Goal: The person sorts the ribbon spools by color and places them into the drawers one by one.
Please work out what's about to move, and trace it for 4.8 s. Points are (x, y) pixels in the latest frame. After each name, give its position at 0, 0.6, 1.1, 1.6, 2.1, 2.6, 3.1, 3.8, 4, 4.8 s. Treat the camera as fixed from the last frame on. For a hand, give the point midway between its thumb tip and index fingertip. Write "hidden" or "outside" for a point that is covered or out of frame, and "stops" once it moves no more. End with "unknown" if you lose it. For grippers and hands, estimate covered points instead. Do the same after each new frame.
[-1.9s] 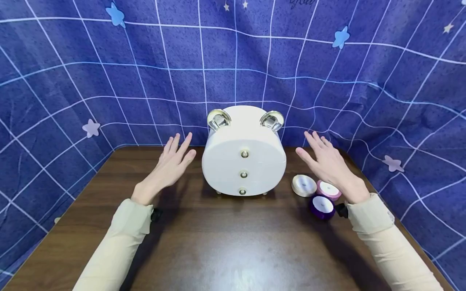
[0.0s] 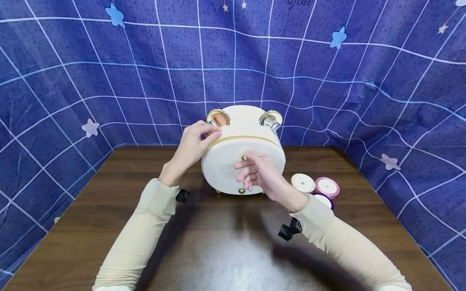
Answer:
white arch-shaped top drawer: (244, 154) (244, 161) (245, 165) (245, 169) (245, 174) stops
cream ribbon spool: (303, 183) (303, 183) (303, 183) (303, 183) (303, 183) (303, 183) (303, 183) (301, 183) (301, 182) (300, 166)
right hand: (234, 161) (236, 170) (236, 176) (237, 181) (238, 189) (255, 192) (289, 156) (290, 184) (289, 183) (291, 165)

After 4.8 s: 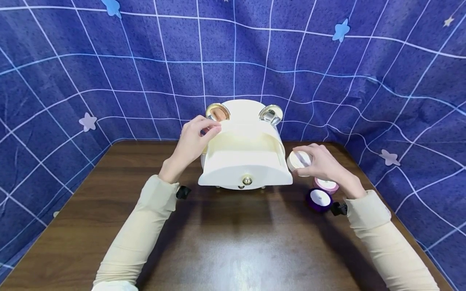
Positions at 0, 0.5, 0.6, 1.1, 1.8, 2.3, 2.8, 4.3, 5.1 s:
white arch-shaped top drawer: (246, 170) (246, 170) (246, 170) (246, 170) (246, 170) (246, 170) (245, 170) (245, 149) (244, 145)
cream ribbon spool: (300, 162) (301, 149) (299, 147) (288, 141) (256, 144) hidden hidden hidden hidden
right hand: (290, 161) (289, 147) (288, 146) (271, 140) (243, 144) (245, 151) (235, 190) (234, 162) (234, 155)

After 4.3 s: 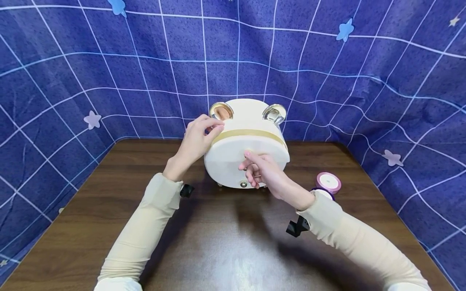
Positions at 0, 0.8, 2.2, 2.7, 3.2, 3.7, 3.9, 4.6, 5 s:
white rectangular middle drawer: (240, 170) (240, 170) (245, 167) (246, 171) (247, 174) (248, 176) (248, 177) (249, 183) (250, 186)
right hand: (237, 161) (237, 153) (238, 173) (239, 177) (240, 182) (241, 186) (240, 188) (242, 200) (241, 206)

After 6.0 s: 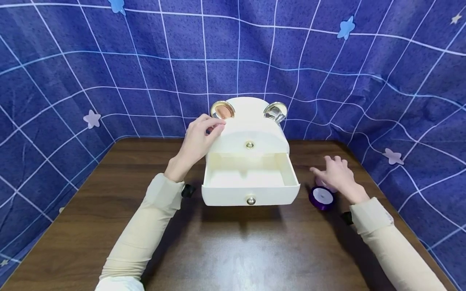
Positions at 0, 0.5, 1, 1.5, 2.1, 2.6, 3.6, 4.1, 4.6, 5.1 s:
pink ribbon spool: (325, 182) (326, 179) (324, 171) (315, 161) (300, 155) (274, 160) (253, 178) stops
right hand: (312, 163) (314, 175) (312, 166) (301, 155) (283, 150) (257, 156) (246, 214) (243, 206) (241, 203) (242, 200)

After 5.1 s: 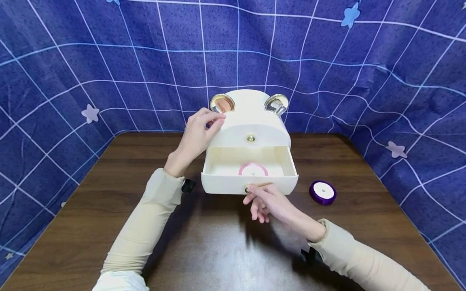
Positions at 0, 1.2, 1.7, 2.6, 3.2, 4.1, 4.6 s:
white rectangular middle drawer: (249, 175) (249, 160) stops
right hand: (242, 196) (242, 168) (239, 165) (237, 181) stops

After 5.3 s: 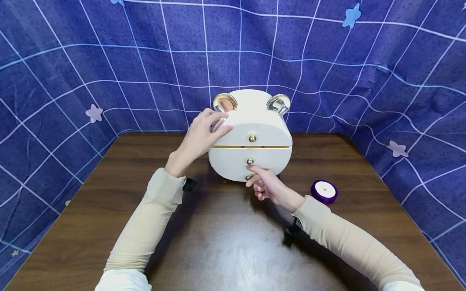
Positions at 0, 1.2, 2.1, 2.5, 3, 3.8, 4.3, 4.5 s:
white curved bottom drawer: (248, 176) (248, 175) (249, 189) stops
dark purple ribbon spool: (324, 192) (324, 192) (324, 192) (324, 192) (324, 192) (321, 188) (307, 176) (297, 175)
right hand: (242, 176) (238, 182) (239, 203) (240, 209) (273, 186) (309, 184) (294, 173) (284, 172)

